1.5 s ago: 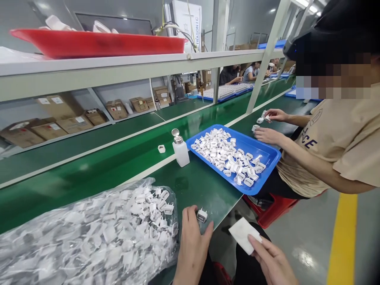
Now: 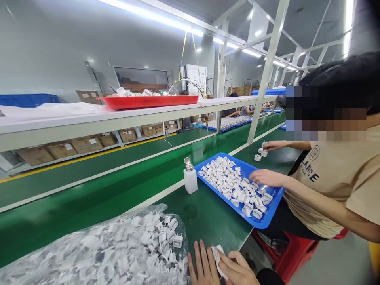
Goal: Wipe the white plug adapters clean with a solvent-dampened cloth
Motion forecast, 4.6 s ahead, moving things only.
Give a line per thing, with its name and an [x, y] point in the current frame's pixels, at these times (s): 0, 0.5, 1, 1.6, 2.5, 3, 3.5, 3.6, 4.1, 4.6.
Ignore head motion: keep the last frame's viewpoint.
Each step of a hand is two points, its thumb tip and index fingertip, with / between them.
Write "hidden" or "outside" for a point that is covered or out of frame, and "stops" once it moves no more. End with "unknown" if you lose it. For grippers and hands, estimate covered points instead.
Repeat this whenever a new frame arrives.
white cleaning cloth: [219, 259] [217, 250] [217, 249] [217, 250] [221, 264] [216, 249] [241, 254] [242, 255] [248, 263] [254, 260]
left hand: [212, 260]/[209, 247] [214, 261]/[209, 248] [212, 262]/[208, 247] [216, 266]/[209, 249] [225, 283]/[215, 251] outside/[215, 248] [210, 261]/[212, 246] [209, 258]/[211, 246] [206, 256]/[212, 241] unknown
right hand: [226, 272]/[215, 265] [221, 261]/[215, 267] [220, 257]/[214, 266] [220, 257]/[210, 256] outside/[217, 279] [223, 257]/[209, 247] [247, 262]/[236, 253] [249, 264]/[238, 257] [255, 269]/[247, 279] [257, 268]/[248, 262]

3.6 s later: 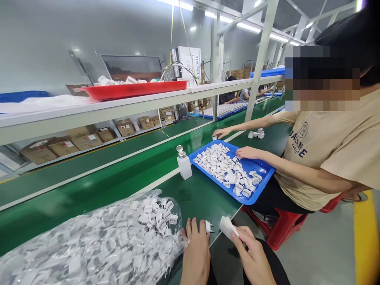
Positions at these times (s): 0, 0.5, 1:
white cleaning cloth: [227, 227] [232, 232] [238, 230]
right hand: [232, 233]/[224, 229] [236, 236]/[231, 245] [240, 236]/[233, 233]

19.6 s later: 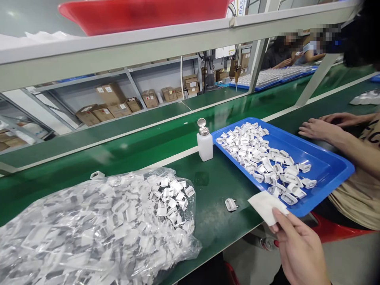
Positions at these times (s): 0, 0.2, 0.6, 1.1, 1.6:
white cleaning cloth: [267, 207] [266, 208] [231, 203] [231, 202] [237, 215]
right hand: [273, 209]/[271, 214] [273, 210]/[270, 222] [239, 215]/[232, 198] [238, 212]/[231, 197] [240, 231]/[234, 216]

